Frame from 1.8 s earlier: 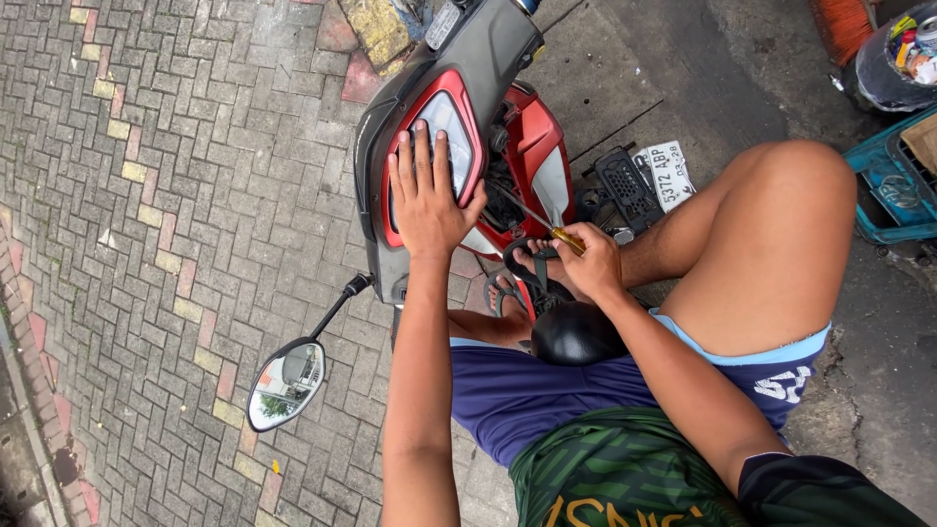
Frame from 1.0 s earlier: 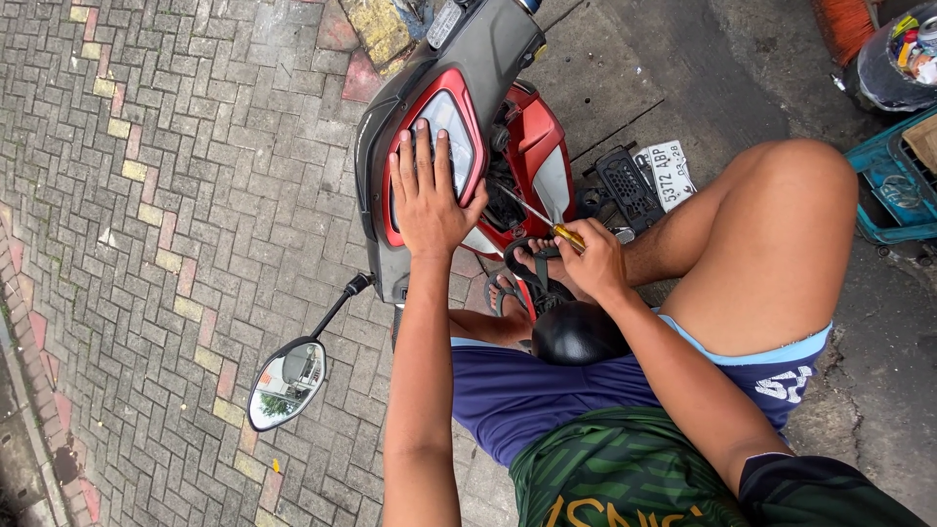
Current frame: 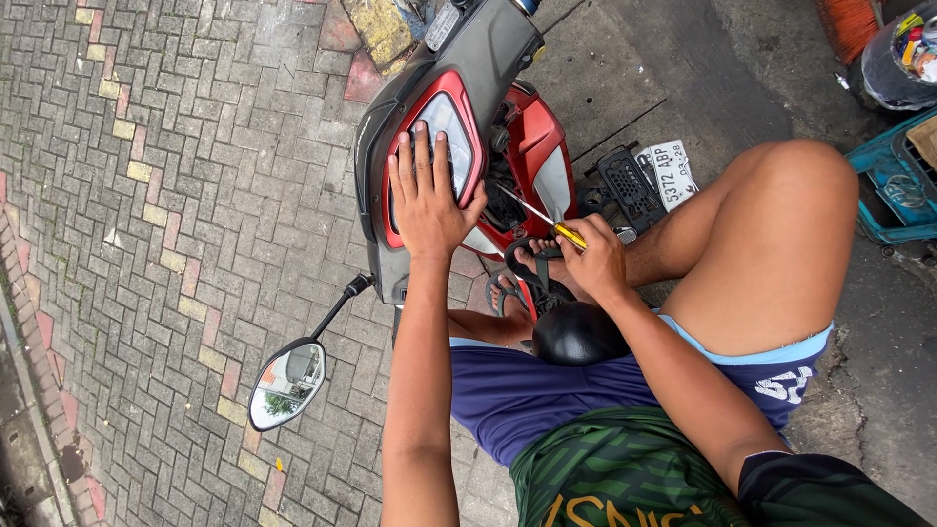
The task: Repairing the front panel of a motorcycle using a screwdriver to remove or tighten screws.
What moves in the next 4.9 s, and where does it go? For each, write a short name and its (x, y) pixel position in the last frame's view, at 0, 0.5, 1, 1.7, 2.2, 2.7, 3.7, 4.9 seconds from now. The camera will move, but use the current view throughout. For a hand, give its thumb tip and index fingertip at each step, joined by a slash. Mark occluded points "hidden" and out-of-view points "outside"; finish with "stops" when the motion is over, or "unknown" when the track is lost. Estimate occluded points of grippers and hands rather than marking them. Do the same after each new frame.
right hand: (559, 238)/(562, 223) (550, 223)/(535, 222) (551, 218)/(545, 211) (558, 234)/(563, 226) (556, 240)/(563, 233) (561, 238)/(566, 231) (565, 235)/(569, 225) (566, 242)/(567, 220)

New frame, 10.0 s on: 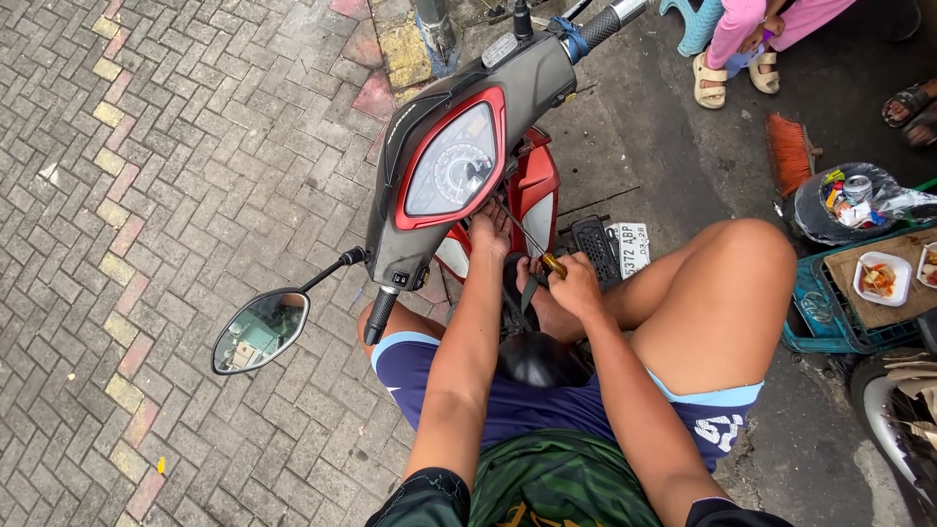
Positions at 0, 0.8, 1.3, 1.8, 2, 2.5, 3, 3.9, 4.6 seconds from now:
left hand: (493, 198)/(493, 196) (494, 197)/(491, 198) (494, 199)/(493, 197) (492, 199)/(490, 198) (491, 200)/(489, 198) (490, 201)/(489, 198) (492, 200)/(491, 199) (492, 218)/(489, 203) (487, 210)/(487, 203)
right hand: (550, 275)/(556, 263) (549, 276)/(557, 263) (551, 275)/(559, 262) (551, 273)/(559, 261) (551, 271)/(559, 260) (556, 262)/(553, 251) (556, 255)/(559, 252) (554, 259)/(568, 253) (557, 251)/(554, 264)

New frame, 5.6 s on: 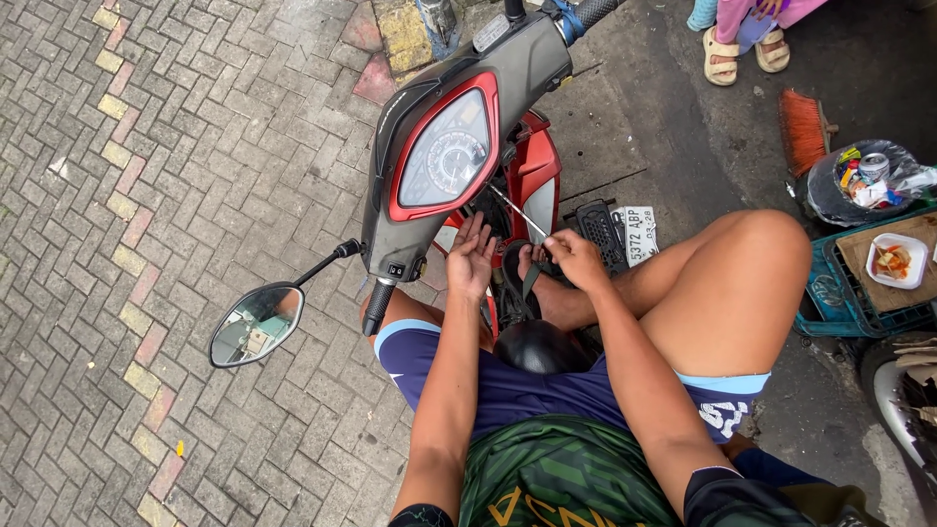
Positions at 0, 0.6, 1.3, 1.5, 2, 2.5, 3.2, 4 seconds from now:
yellow-handled screwdriver: (543, 234) (547, 234) (548, 231) (549, 230) (521, 250) (511, 254) (512, 256) (507, 250)
motorcycle handlebar with speedometer: (445, 148) (445, 148) (445, 137) (445, 142) (449, 144) (454, 146) (462, 148) (467, 147)
left hand: (479, 237)/(472, 216) (461, 278)/(461, 260) (436, 156)/(377, 138) (428, 148)/(388, 131) (426, 128)/(402, 108) (425, 124)/(401, 108) (402, 131)/(382, 113) (398, 135)/(385, 110)
right hand: (550, 243)/(553, 247) (545, 250)/(562, 239) (547, 242)/(559, 236) (552, 238)/(559, 233) (523, 258)/(526, 262) (512, 264)/(514, 268) (508, 266)/(519, 267) (518, 259)/(507, 270)

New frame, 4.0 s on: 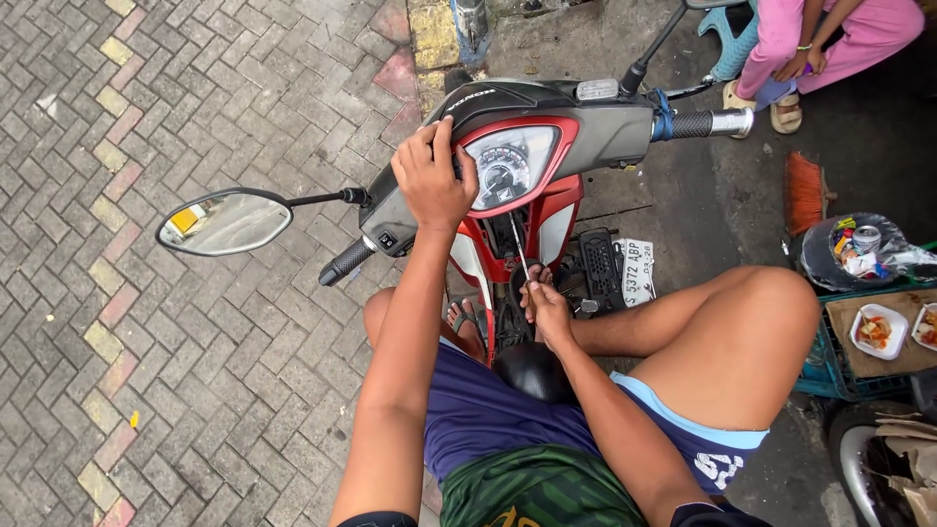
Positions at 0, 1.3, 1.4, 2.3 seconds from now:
yellow-handled screwdriver: (526, 271) (527, 267) (525, 268) (563, 277)
right hand: (535, 282)/(523, 291) (533, 284)/(526, 284) (532, 284)/(525, 278) (555, 279)/(550, 287)

